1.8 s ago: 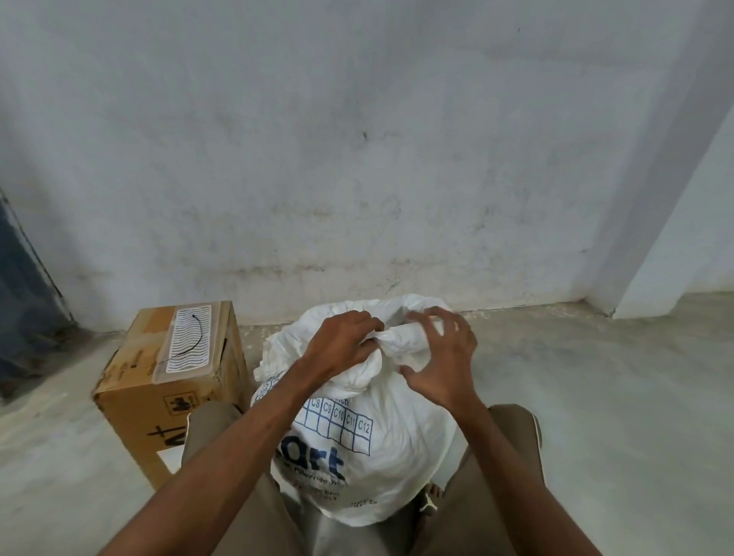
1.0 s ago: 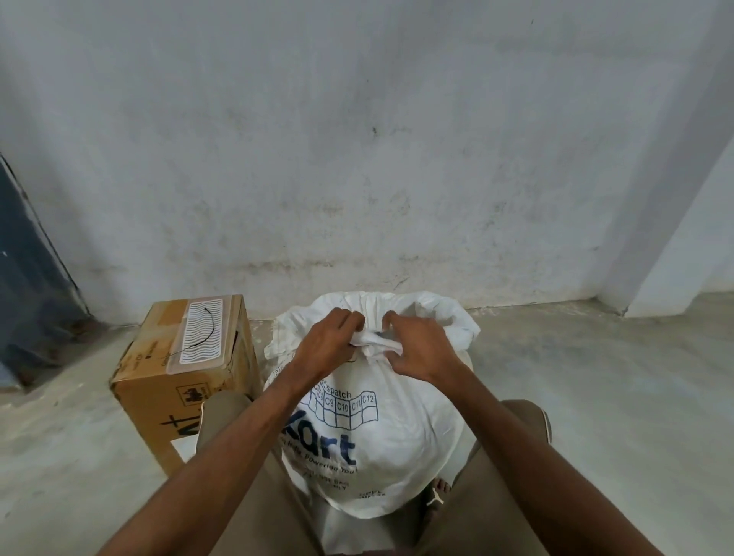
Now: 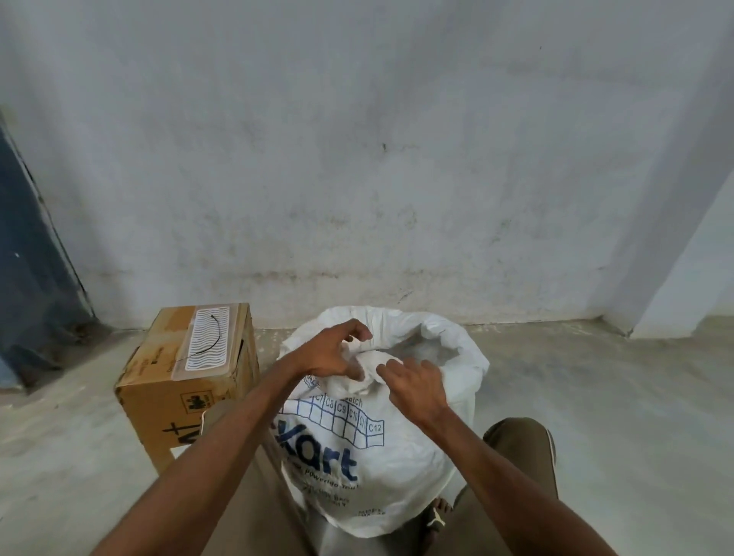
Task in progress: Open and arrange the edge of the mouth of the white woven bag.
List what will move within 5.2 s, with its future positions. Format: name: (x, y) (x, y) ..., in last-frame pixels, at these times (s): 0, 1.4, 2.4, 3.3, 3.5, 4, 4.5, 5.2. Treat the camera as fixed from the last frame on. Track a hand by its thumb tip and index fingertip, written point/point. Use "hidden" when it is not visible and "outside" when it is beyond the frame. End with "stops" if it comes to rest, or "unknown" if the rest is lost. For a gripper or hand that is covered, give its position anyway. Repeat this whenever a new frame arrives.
white woven bag: (373, 415) (370, 400) (364, 396) (367, 407) (366, 407) (369, 413) (367, 407) (362, 382)
left hand: (362, 377)/(369, 342) (344, 393)/(346, 384) (279, 337)/(290, 323) (290, 361)/(313, 350) (294, 352)/(313, 351) (335, 384)/(332, 370) (320, 374)/(313, 352) (283, 384)/(301, 377)
right hand: (407, 383)/(388, 380) (355, 414)/(368, 374) (377, 367)/(382, 384) (346, 390)/(342, 355) (370, 383)/(349, 359) (369, 381)/(357, 360) (350, 393)/(350, 382) (307, 410)/(320, 389)

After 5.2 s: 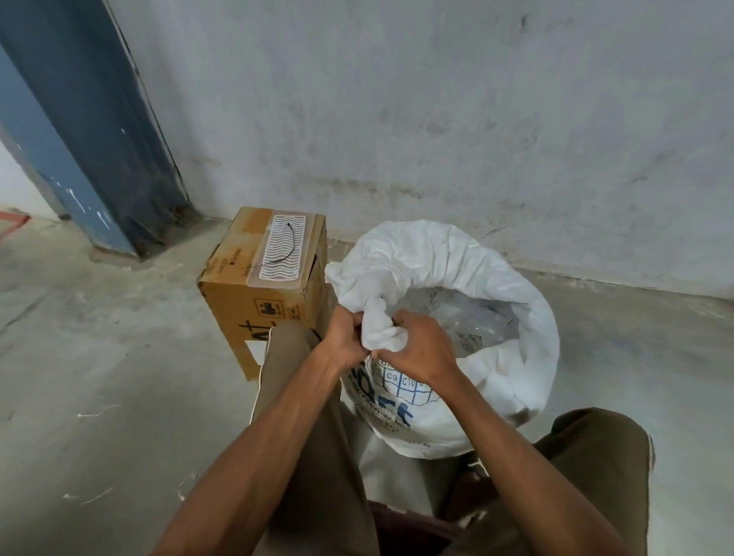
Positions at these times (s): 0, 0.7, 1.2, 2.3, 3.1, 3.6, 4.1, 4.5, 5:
left hand: (353, 316)/(373, 313) (356, 302)/(363, 302) (361, 288)/(331, 295) (380, 300)/(381, 300) (387, 308)/(374, 288) (361, 287)/(361, 285) (371, 305)/(364, 277) (374, 311)/(365, 280) (389, 292)/(385, 279)
right hand: (376, 353)/(393, 334) (363, 353)/(391, 334) (368, 355)/(370, 343) (385, 304)/(363, 270) (385, 280)/(374, 265) (382, 279)/(367, 262) (390, 274)/(383, 266) (399, 283)/(394, 268) (420, 279)/(412, 262)

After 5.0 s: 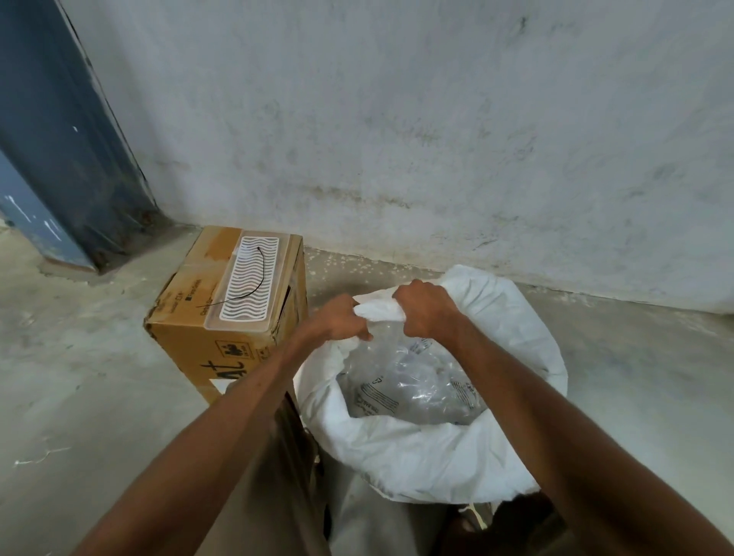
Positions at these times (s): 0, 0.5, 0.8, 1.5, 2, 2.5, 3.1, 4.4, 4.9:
left hand: (372, 340)/(368, 322) (380, 316)/(378, 302) (380, 317)/(383, 285) (407, 320)/(416, 285) (407, 311)/(406, 277) (429, 316)/(425, 305) (436, 295)/(435, 294) (492, 287)/(480, 280) (474, 287)/(470, 296)
right hand: (408, 323)/(399, 301) (422, 320)/(412, 301) (432, 322)/(432, 303) (442, 324)/(441, 309) (447, 316)/(448, 300) (461, 318)/(463, 286) (456, 303)/(473, 311) (501, 283)/(499, 309) (517, 309)/(518, 329)

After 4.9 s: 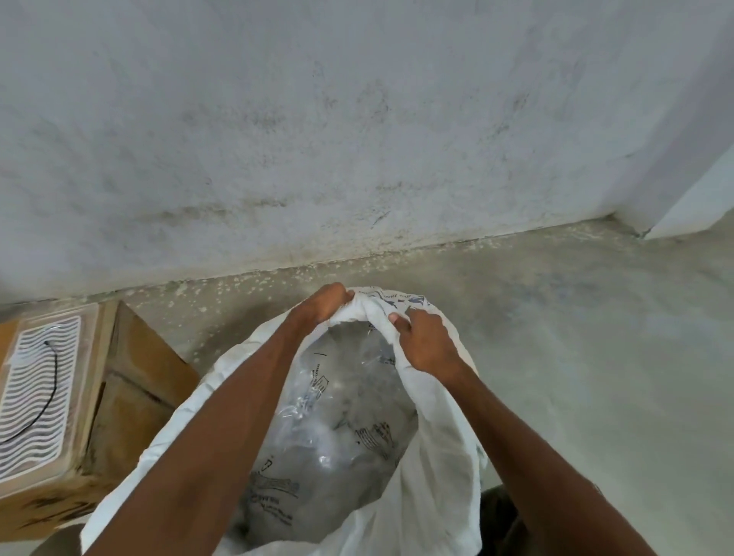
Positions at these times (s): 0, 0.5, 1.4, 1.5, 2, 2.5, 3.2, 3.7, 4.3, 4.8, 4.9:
white woven bag: (321, 441) (318, 430) (333, 444) (338, 437) (337, 432) (320, 436) (313, 450) (313, 483) (312, 546) outside outside
left hand: (350, 295)/(347, 308) (388, 307)/(378, 320) (418, 316)/(405, 328) (416, 316)/(400, 330) (446, 327)/(438, 340) (455, 332)/(445, 333) (452, 357)/(455, 350) (434, 553)/(404, 474) outside/(397, 510) outside/(327, 552) outside
right hand: (396, 312)/(407, 330) (421, 299)/(412, 327) (448, 321)/(444, 341) (435, 339)/(454, 354) (464, 334)/(446, 350) (478, 365)/(470, 385) (458, 405)/(460, 420) (494, 426)/(471, 414) (462, 489)/(454, 481) outside/(369, 545) outside/(371, 554)

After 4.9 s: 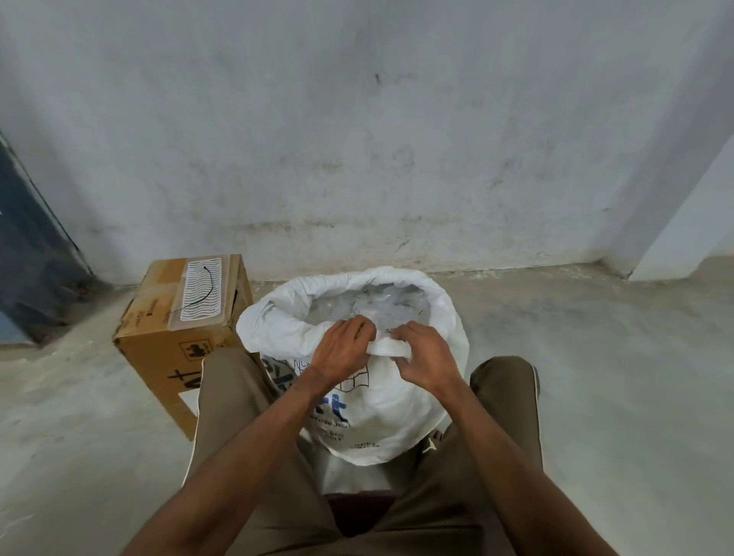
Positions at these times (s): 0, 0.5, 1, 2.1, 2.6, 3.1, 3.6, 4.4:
white woven bag: (360, 361) (362, 362) (359, 360) (357, 345) (359, 338) (364, 339) (366, 339) (369, 335)
left hand: (356, 348)/(367, 337) (355, 353)/(362, 337) (348, 364)/(349, 353) (337, 394)/(342, 359) (331, 379)/(341, 371) (294, 349)/(253, 346) (274, 345)/(278, 339) (275, 343)/(288, 346)
right hand: (397, 363)/(393, 341) (380, 378)/(381, 331) (386, 383)/(379, 365) (380, 390)/(370, 376) (360, 380)/(360, 370) (363, 390)/(351, 375) (298, 395)/(312, 350) (310, 381)/(310, 367)

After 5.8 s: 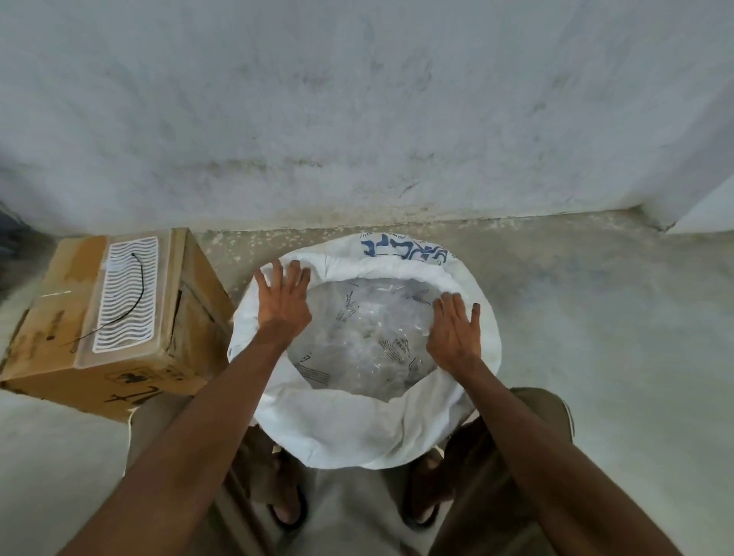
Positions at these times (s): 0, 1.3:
left hand: (302, 303)/(301, 271) (322, 299)/(324, 263)
right hand: (441, 338)/(441, 309) (434, 306)/(431, 271)

